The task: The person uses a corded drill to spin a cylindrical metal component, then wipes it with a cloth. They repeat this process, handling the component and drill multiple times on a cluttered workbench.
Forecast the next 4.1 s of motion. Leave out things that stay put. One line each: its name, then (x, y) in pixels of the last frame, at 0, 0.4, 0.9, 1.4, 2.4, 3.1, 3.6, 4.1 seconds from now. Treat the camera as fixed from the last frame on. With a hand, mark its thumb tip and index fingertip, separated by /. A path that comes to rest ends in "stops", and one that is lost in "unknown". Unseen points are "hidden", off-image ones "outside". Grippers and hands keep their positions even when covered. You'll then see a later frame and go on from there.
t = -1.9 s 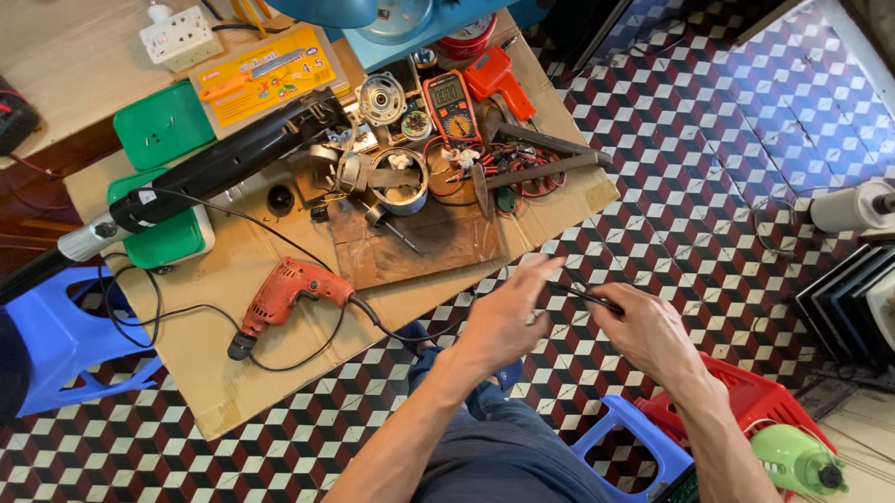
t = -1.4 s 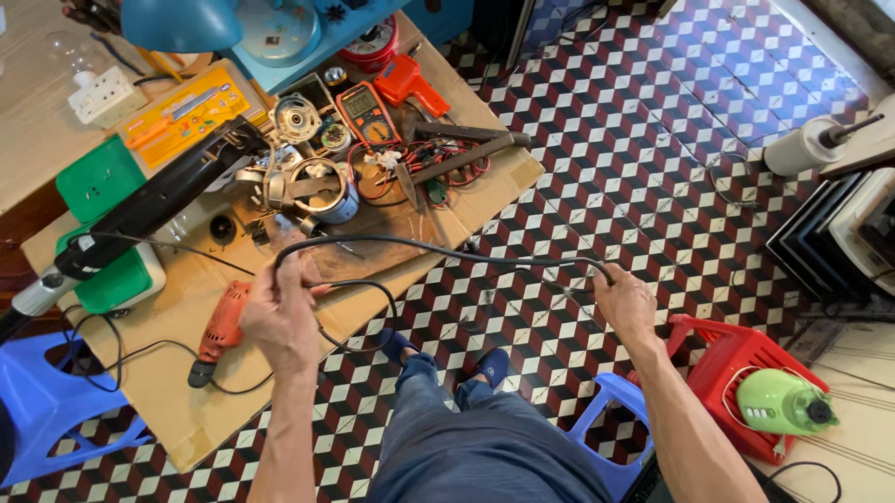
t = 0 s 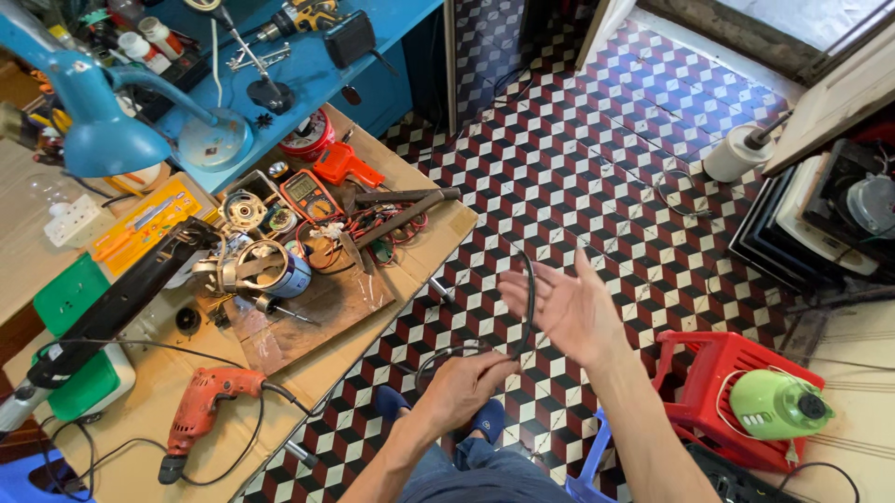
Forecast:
black drill power cord with plug: (527, 321) (505, 288) (434, 197) (349, 147) (330, 123) (330, 119) (282, 119) (269, 147)
left hand: (510, 362)/(514, 368) (471, 380)/(463, 381) (377, 329)/(372, 323) (333, 232)/(325, 217) (261, 166)/(258, 155) (239, 161)/(237, 153) (173, 209)/(174, 203) (155, 415)/(189, 416)
right hand: (569, 261)/(524, 275) (451, 182)/(452, 170) (256, 44)/(262, 41) outside (129, 6)/(130, 9) (136, 42)/(136, 40) unknown

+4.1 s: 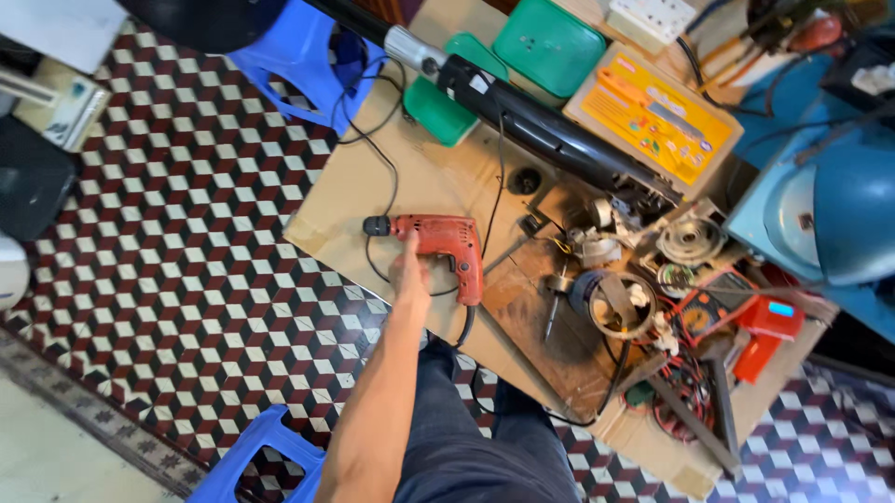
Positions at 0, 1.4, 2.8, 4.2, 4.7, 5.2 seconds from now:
red corded drill: (442, 238) outside outside (578, 474) (576, 466) (568, 458)
cylindrical metal rotor with shaft: (559, 285) (559, 285) (559, 285) (568, 307) (562, 314) (548, 294)
left hand: (415, 232)/(416, 252) (547, 384)/(552, 396) outside (583, 334)/(577, 337) (577, 339)/(573, 344) (562, 316)/(567, 325)

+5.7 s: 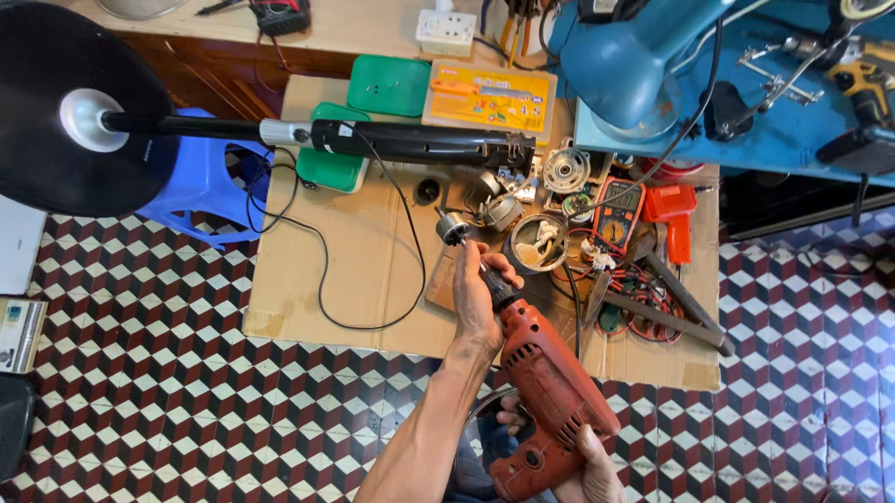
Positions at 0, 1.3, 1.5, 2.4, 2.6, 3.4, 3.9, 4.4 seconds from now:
red corded drill: (551, 384) (585, 402) (597, 412) (671, 421) (692, 423) (676, 418) (669, 416) (652, 404)
cylindrical metal rotor with shaft: (452, 229) (450, 229) (463, 240) (590, 244) (628, 237) (652, 225) (629, 226) (594, 222)
left hand: (466, 243)/(482, 250) (527, 274)/(526, 265) (554, 289)/(548, 278) (663, 315)/(653, 295) (632, 313)/(639, 307) (518, 200)/(519, 208) (530, 228)/(530, 228) (513, 224)/(516, 225)
right hand: (585, 424)/(536, 381) (621, 437)/(585, 391) (639, 440)/(579, 394) (719, 455)/(675, 404) (754, 455)/(699, 406) (729, 442)/(697, 406) (716, 432)/(684, 397) (704, 419)/(673, 393)

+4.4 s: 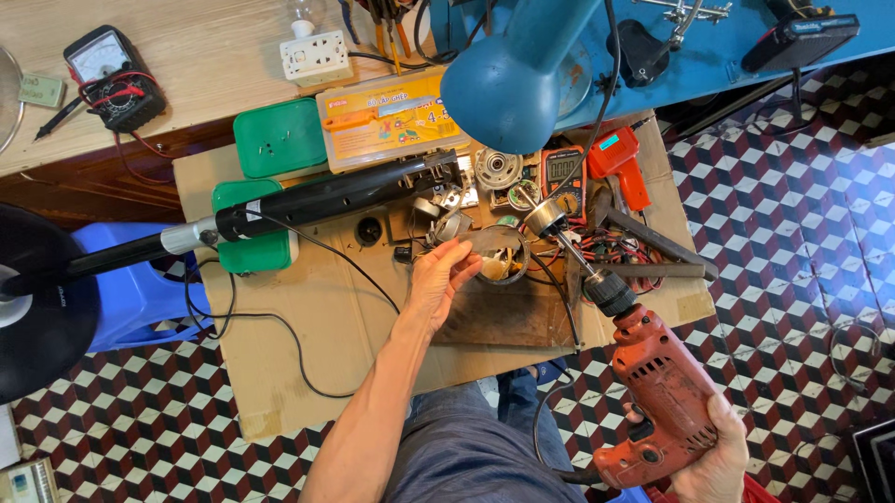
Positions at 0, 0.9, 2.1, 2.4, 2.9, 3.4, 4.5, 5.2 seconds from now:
red corded drill: (661, 380) (586, 316) (558, 262) (518, 278) (512, 248) stops
cylindrical metal rotor with shaft: (545, 218) (460, 203) (407, 275) (369, 294) (389, 242) stops
brown strip of abrasive cloth: (489, 239) (408, 256) (462, 284) (459, 262) (463, 233) (478, 201) (479, 213) (496, 213)
left hand: (463, 244)/(466, 239) (386, 271)/(382, 265) (441, 303)/(442, 290) (438, 280)/(446, 260) (454, 219)/(457, 208) (465, 200)/(464, 196) (467, 220)/(484, 208) (489, 219)/(485, 205)
right hand: (719, 395)/(678, 366) (631, 312)/(594, 299) (580, 227)/(569, 228) (551, 235)/(538, 228) (492, 206)/(486, 211) (495, 204)/(490, 196) (496, 228)/(501, 201) (515, 221)/(498, 216)

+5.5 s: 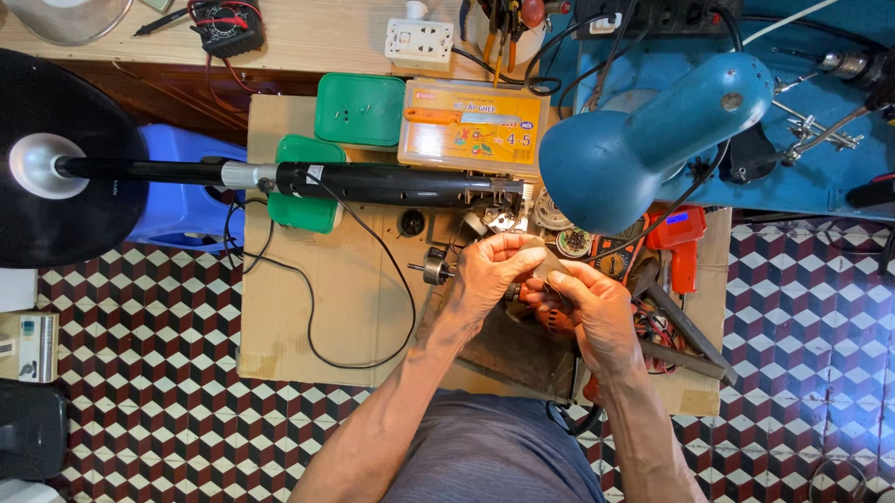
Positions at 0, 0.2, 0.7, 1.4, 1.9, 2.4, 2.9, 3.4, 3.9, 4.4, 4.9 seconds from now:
red corded drill: (552, 310) (552, 310) (552, 310) (552, 310) (552, 310) (537, 312) (564, 324) (570, 319) (577, 317) stops
cylindrical metal rotor with shaft: (436, 268) (436, 268) (436, 268) (436, 268) (436, 268) (421, 284) (434, 283) stops
brown strip of abrasive cloth: (548, 264) (543, 263) (548, 256) (539, 259) (503, 281) (493, 306) (509, 284) (512, 278) (517, 273) (515, 271) (512, 278)
left hand: (537, 251)/(538, 244) (534, 244)/(539, 248) (530, 241)/(546, 250) (524, 239)/(539, 250) (488, 270)/(495, 266) (499, 304)/(496, 295) (526, 301)/(520, 285) (525, 302)/(520, 281) (531, 297)/(528, 276) (532, 298)/(534, 287) (525, 314)/(521, 279)
right hand: (559, 276)/(543, 262) (559, 276)/(544, 266) (566, 266)/(553, 265) (560, 269)/(548, 273) (515, 287)/(504, 291) (545, 334)/(561, 267) (540, 314)/(537, 246) stops

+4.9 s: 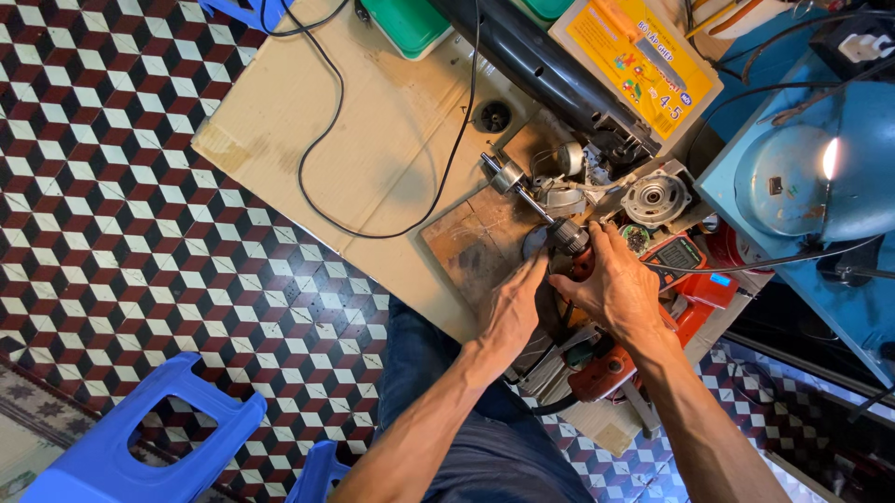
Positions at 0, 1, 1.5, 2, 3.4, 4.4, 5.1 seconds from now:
red corded drill: (608, 307) (624, 304) (628, 307) (638, 314) (713, 299) stops
cylindrical metal rotor with shaft: (508, 177) (518, 168) (517, 168) (528, 164) (558, 164) stops
brown strip of abrasive cloth: (534, 245) (539, 239) (537, 236) (547, 237) (586, 241) (600, 244) (585, 249)
left hand: (519, 286)/(541, 251) (538, 274)/(547, 248) (532, 265)/(539, 240) (539, 260)/(542, 232) (578, 232)/(593, 225) (596, 229)/(606, 234) (588, 235)/(591, 238)
right hand: (553, 285)/(597, 220) (556, 279)/(599, 217) (555, 278)/(596, 219) (560, 280)/(602, 218) (630, 246)/(616, 231) (630, 247)/(610, 248) (594, 275)/(588, 265)

